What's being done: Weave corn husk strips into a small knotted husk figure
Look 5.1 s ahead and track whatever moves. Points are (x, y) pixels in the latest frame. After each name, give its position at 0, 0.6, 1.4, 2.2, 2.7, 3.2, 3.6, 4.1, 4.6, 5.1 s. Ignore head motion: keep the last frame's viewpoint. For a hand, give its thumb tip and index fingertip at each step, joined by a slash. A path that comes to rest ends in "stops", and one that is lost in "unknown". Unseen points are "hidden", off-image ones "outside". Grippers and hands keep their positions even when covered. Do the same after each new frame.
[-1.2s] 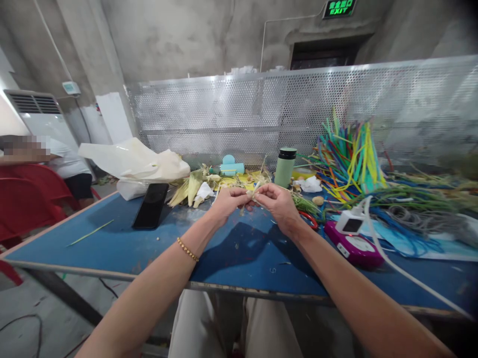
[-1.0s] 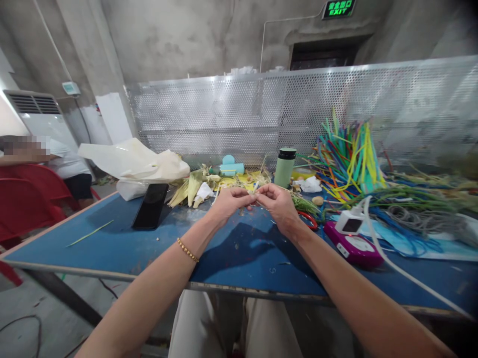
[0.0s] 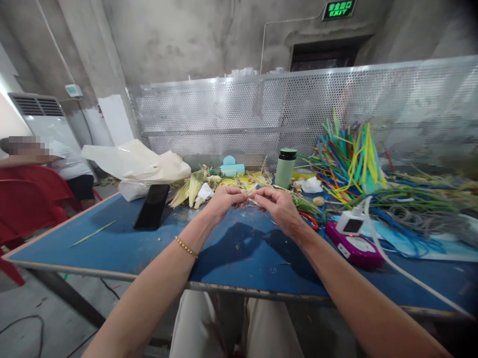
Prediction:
left hand: (249, 199)/(248, 202) (251, 204)/(250, 207) (255, 206)/(249, 210) (252, 200)/(246, 204) (256, 207)/(250, 211) (253, 201)/(248, 204) (255, 202)/(251, 204) (257, 204)/(252, 206) (258, 206)/(251, 210) (260, 210)/(250, 215)
right hand: (256, 198)/(251, 198) (255, 196)/(254, 197) (253, 202)/(256, 203) (256, 197)/(255, 193) (251, 200)/(255, 201) (259, 195)/(255, 192) (256, 196)/(253, 194) (258, 194)/(257, 202) (254, 199)/(259, 203) (256, 206)/(260, 208)

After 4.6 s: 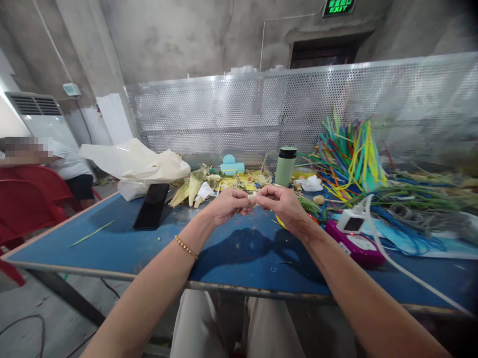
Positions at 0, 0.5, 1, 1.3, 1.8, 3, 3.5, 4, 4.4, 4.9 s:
small knotted corn husk figure: (252, 200) (253, 204) (252, 207) (253, 208) (252, 211) (252, 207) (254, 210) stops
left hand: (258, 205)/(251, 209) (261, 209)/(250, 214) (257, 215)/(251, 217) (256, 214)/(253, 217) (256, 219)/(256, 221) (258, 216)/(254, 218) (259, 217)/(254, 217) (259, 206)/(255, 214) stops
right hand: (254, 197)/(259, 202) (256, 204)/(260, 207) (254, 208)/(257, 210) (256, 209)/(255, 208) (254, 213)/(254, 209) (250, 203)/(255, 206) (251, 205)/(255, 209) (252, 203)/(257, 206) (252, 206)/(258, 209) (253, 199)/(260, 206)

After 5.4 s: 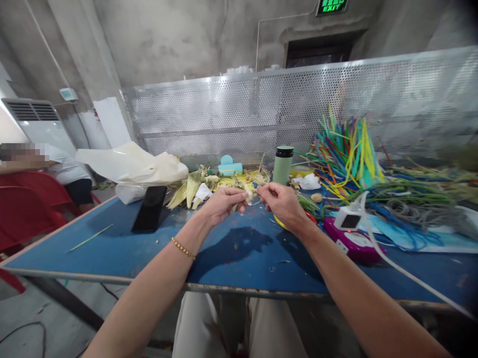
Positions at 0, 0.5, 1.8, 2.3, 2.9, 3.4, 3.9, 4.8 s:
left hand: (251, 196)/(249, 201) (251, 195)/(251, 199) (246, 189)/(243, 193) (247, 189)/(243, 194) (258, 202)/(256, 206) (258, 202)/(255, 207) (251, 195)/(250, 199) (253, 196)/(252, 195)
right hand: (256, 188)/(259, 199) (255, 194)/(260, 200) (252, 197)/(256, 203) (255, 194)/(259, 201) (254, 193)/(258, 198) (255, 189)/(258, 196) (251, 195)/(258, 203) (251, 193)/(253, 193)

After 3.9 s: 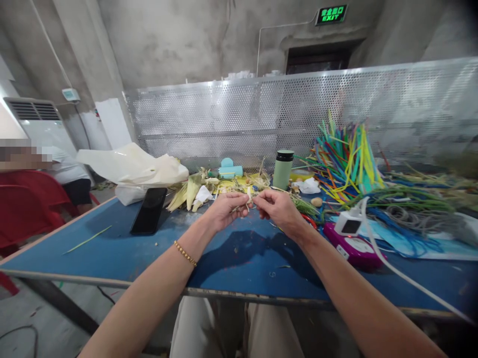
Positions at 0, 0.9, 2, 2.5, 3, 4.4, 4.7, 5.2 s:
small knotted corn husk figure: (249, 200) (250, 199) (254, 197) (254, 197) (253, 202) (251, 199) (252, 199) (256, 207)
left hand: (252, 199)/(251, 202) (253, 200)/(253, 199) (253, 202)/(247, 201) (253, 201)/(248, 202) (258, 207)/(254, 210) (254, 203)/(251, 210) (256, 204)/(253, 211) (260, 208)/(258, 210)
right hand: (251, 198)/(258, 207) (252, 197)/(253, 196) (251, 200)/(255, 202) (253, 198)/(258, 202) (256, 196)/(255, 201) (261, 191)/(264, 200) (256, 198)/(254, 195) (255, 198)/(259, 201)

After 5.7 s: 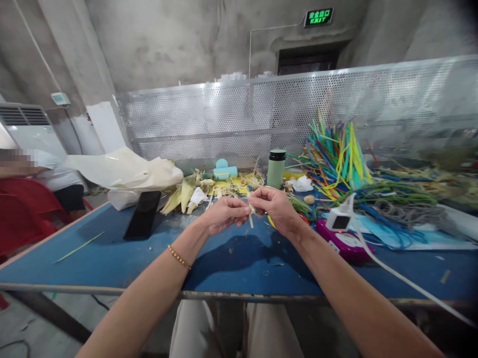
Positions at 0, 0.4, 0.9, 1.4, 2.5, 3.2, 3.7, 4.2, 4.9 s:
small knotted corn husk figure: (249, 210) (243, 199) (241, 199) (244, 199) stops
left hand: (253, 211)/(250, 215) (246, 199)/(244, 203) (245, 197)/(241, 203) (246, 200)/(245, 200) (249, 203)/(244, 203) (249, 206)/(246, 207) (251, 205)/(248, 205) (246, 197)/(244, 203) (251, 200)/(249, 208)
right hand: (248, 199)/(254, 202) (246, 195)/(252, 204) (248, 198)/(251, 203) (251, 196)/(255, 201) (247, 203)/(248, 200) (252, 200)/(252, 195) (250, 198)/(252, 193) (251, 194)/(251, 190) (249, 201)/(248, 203)

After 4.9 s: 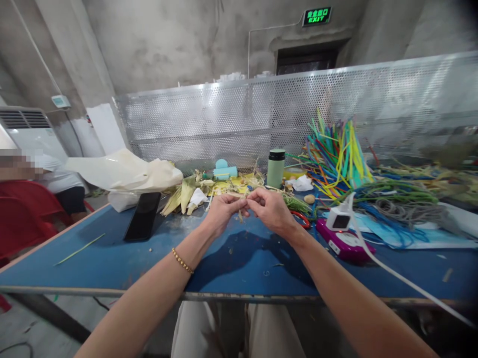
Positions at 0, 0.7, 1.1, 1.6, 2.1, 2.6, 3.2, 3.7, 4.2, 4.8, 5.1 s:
small knotted corn husk figure: (244, 202) (242, 202) (239, 197) (250, 208) (250, 203) (252, 203) (253, 205) (248, 211) (250, 208) (249, 207) (238, 199)
left hand: (250, 201)/(249, 208) (247, 198)/(247, 201) (245, 199)/(242, 203) (253, 209)/(254, 215) (252, 205)/(254, 202) (258, 209)/(250, 209) (258, 206)/(252, 210) (256, 206)/(255, 213) (258, 208)/(255, 215) (255, 209)/(258, 212) (244, 198)/(240, 202)
right hand: (248, 201)/(248, 204) (248, 200)/(249, 205) (257, 191)/(257, 199) (249, 198)/(255, 203) (250, 195)/(258, 200) (251, 193)/(258, 199) (250, 192)/(258, 199) (248, 195)/(255, 201) (249, 195)/(255, 201) (250, 192)/(255, 199) (244, 196)/(250, 206)

